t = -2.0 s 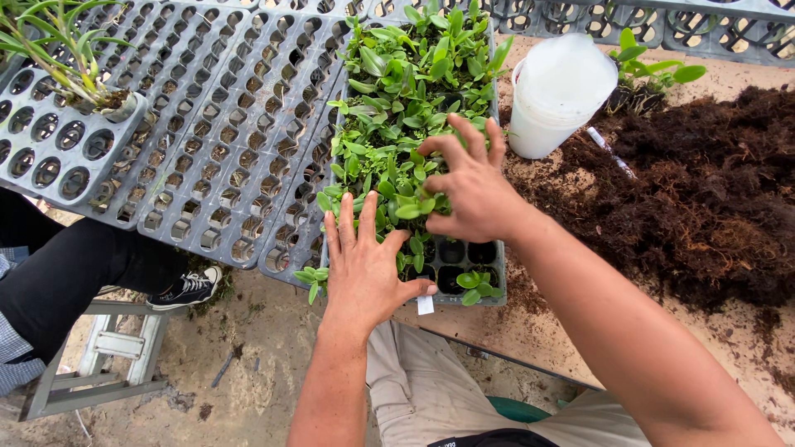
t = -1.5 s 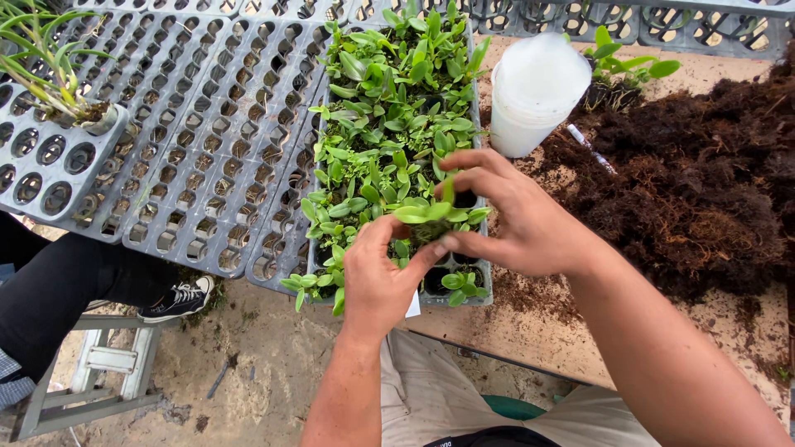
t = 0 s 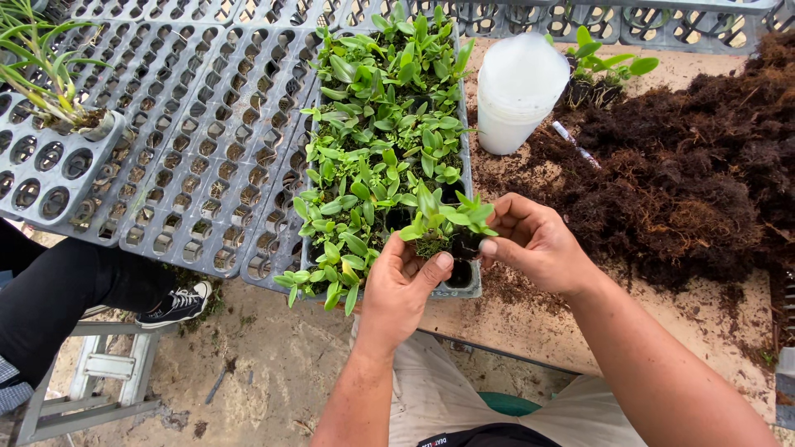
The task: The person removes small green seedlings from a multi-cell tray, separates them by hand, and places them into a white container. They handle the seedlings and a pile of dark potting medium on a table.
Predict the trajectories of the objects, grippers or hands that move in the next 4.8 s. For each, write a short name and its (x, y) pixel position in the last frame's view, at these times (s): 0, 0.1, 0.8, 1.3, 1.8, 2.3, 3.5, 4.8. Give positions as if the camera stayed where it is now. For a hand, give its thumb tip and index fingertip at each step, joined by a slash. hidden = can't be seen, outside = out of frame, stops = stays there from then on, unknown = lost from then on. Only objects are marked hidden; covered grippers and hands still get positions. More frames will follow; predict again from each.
green seedling with mossy root plug: (430, 228) (431, 229) (384, 212) (400, 213) (462, 219) (625, 89) (609, 65) hidden
left hand: (452, 258)/(439, 231) (452, 257)/(438, 234) (409, 236)/(390, 216) (425, 236)/(404, 215) (491, 250)/(464, 224) (596, 255)/(550, 206) (568, 298)/(541, 268) (347, 231)/(339, 205)
right hand: (482, 248)/(481, 227) (478, 258)/(481, 231) (469, 288)/(476, 270) (457, 289)/(471, 283) (480, 263)/(486, 213) (604, 134)/(642, 100) (584, 88)/(592, 72) (412, 226)/(407, 188)

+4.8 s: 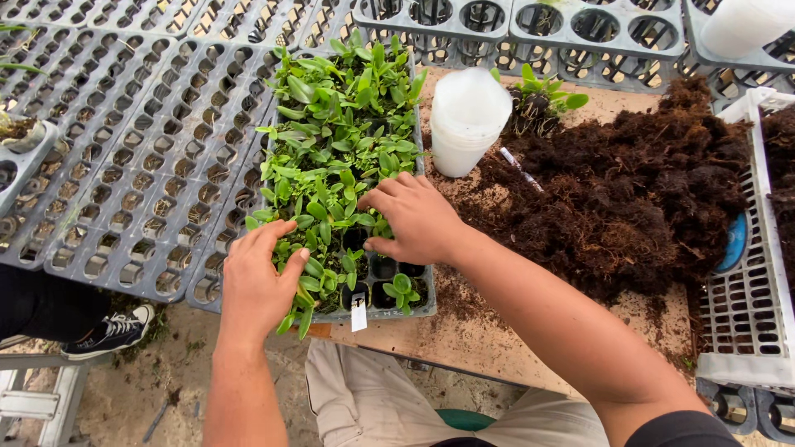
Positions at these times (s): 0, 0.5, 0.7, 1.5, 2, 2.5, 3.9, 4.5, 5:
left hand: (301, 251)/(293, 225) (260, 271)/(251, 243) (261, 273)/(251, 242) (262, 268)/(248, 244) (278, 268)/(252, 242) (274, 239)/(251, 209) (320, 146)/(301, 122) (321, 149)/(298, 122) (319, 148)/(288, 113)
right hand: (367, 246)/(362, 208) (359, 244)/(342, 202) (346, 284)/(332, 258) (339, 302)/(306, 274) (337, 303)/(313, 279) (327, 219)/(324, 201) (338, 123)/(323, 109) (340, 121)/(335, 121) (339, 120)/(339, 128)

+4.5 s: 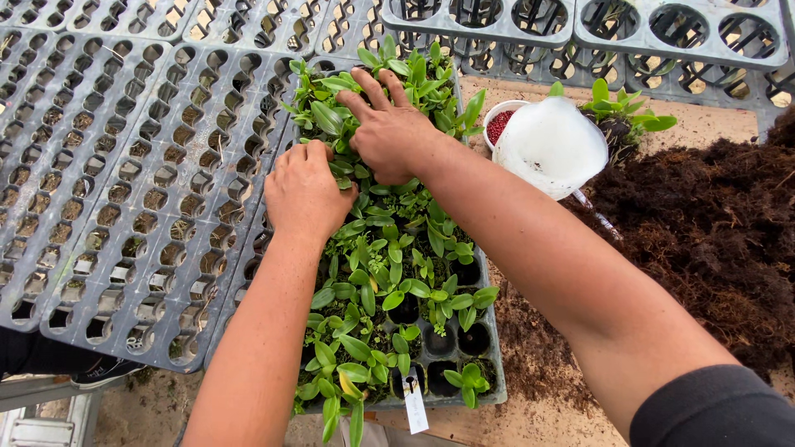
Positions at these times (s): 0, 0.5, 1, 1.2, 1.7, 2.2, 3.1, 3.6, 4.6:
large broad-leaved seedling clump: (345, 139) (345, 141) (344, 146) (346, 145) (349, 146) (394, 161) (699, 319) (700, 352) (720, 408)
left hand: (352, 189)/(325, 160) (349, 187)/(312, 149) (352, 192)/(301, 146) (334, 195)/(299, 147) (352, 179)/(286, 130) (357, 179)/(294, 136) (687, 358)/(647, 311) (676, 381)/(649, 318) (663, 404)/(647, 363)
right hand: (377, 159)/(368, 156) (375, 157)/(373, 163) (369, 158)/(369, 159) (382, 158)/(367, 160) (388, 161)/(368, 158) (429, 166)/(419, 146) (663, 354)/(690, 285) (673, 388)/(695, 343) (706, 413)/(717, 409)

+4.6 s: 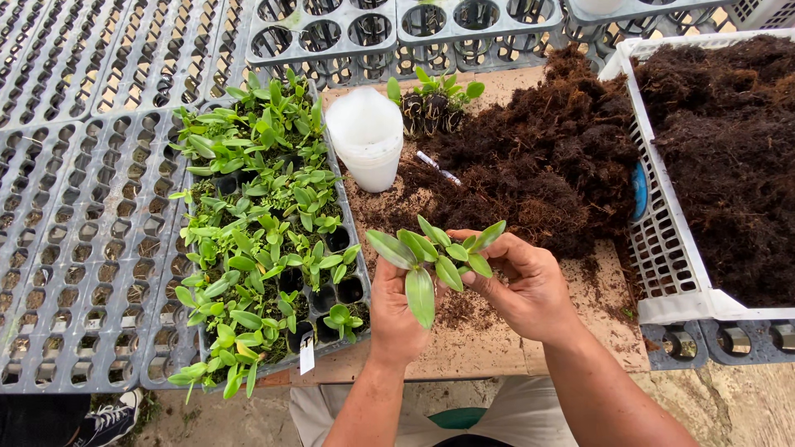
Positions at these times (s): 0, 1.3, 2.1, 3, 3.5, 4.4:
large broad-leaved seedling clump: (435, 258) (426, 245) (480, 60) (467, 103) stops
small green seedling with dark root plug: (344, 322) (344, 322) (344, 322) (344, 322) (344, 322) (351, 296)
left hand: (449, 283)/(427, 255) (427, 265)/(439, 244) (447, 272)/(439, 253) (438, 324)/(440, 302) (331, 352)/(330, 349) (325, 345)/(317, 330)
right hand: (460, 274)/(467, 270) (447, 271)/(478, 252) (464, 86)/(492, 79) (383, 247)/(375, 217) (376, 317)/(357, 306) (364, 299)/(365, 292)

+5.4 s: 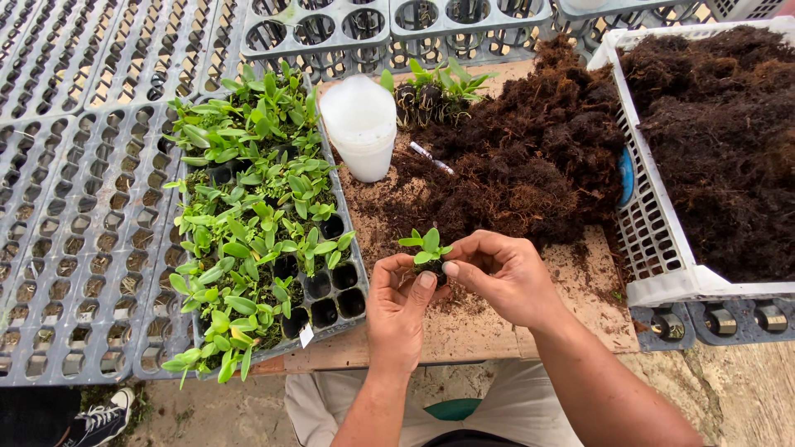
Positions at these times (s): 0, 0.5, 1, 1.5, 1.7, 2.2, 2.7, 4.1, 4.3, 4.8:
small green seedling with dark root plug: (429, 253) (432, 259) (432, 259) (434, 267) (430, 265) (426, 264) (427, 266) (408, 283) (416, 281) (421, 278)
left hand: (430, 277)/(413, 264) (437, 280)/(420, 262) (434, 278)/(419, 265) (436, 285)/(426, 265) (430, 279)/(422, 267) (428, 276)/(420, 266) (427, 283)/(421, 272) (412, 306)/(393, 293) (424, 308)/(400, 294) (404, 314)/(404, 300)
right hand: (447, 268)/(448, 263) (441, 270)/(446, 261) (442, 270)/(444, 260) (440, 271)/(444, 270) (438, 270)/(437, 269) (436, 274)/(434, 266) (438, 274)/(440, 272) (435, 304)/(427, 283) (435, 316)/(436, 285) (423, 309)/(425, 277)

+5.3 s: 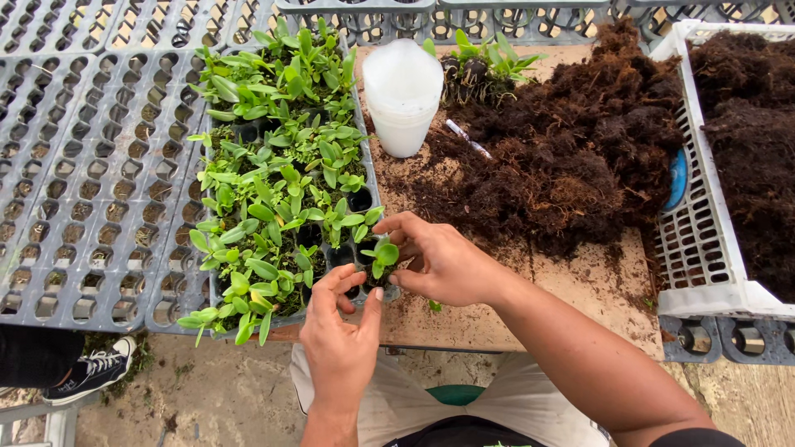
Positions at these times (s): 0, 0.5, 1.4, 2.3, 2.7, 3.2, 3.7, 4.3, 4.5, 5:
small green seedling with dark root plug: (381, 261) (368, 270) hidden (369, 270) (369, 270) (369, 270) hidden hidden hidden hidden
seedling with one yellow leaf: (262, 296) (262, 296) (262, 296) (262, 296) (262, 296) (256, 292) (280, 278) (364, 268) (388, 265) (404, 269)
green seedling with long upright leaf: (267, 271) (267, 271) (267, 271) (267, 271) (267, 271) (264, 267) (289, 253) (397, 252) (425, 247) (504, 197)
left hand: (376, 293)/(351, 270) (366, 295)/(338, 255) (272, 317)/(259, 312) (271, 322)/(199, 335) (282, 318)/(195, 327) (276, 318)/(195, 322) (313, 324)/(236, 319) (371, 299)/(369, 262) (401, 294)/(398, 256) (435, 292)/(404, 253)
right hand: (398, 276)/(375, 234) (386, 280)/(356, 236) (320, 267)/(276, 259) (288, 307)/(261, 244) (281, 296)/(264, 259) (290, 300)/(274, 268) (309, 296)/(309, 248) (405, 301)/(451, 226) (431, 288)/(475, 223) (500, 220)/(553, 194)

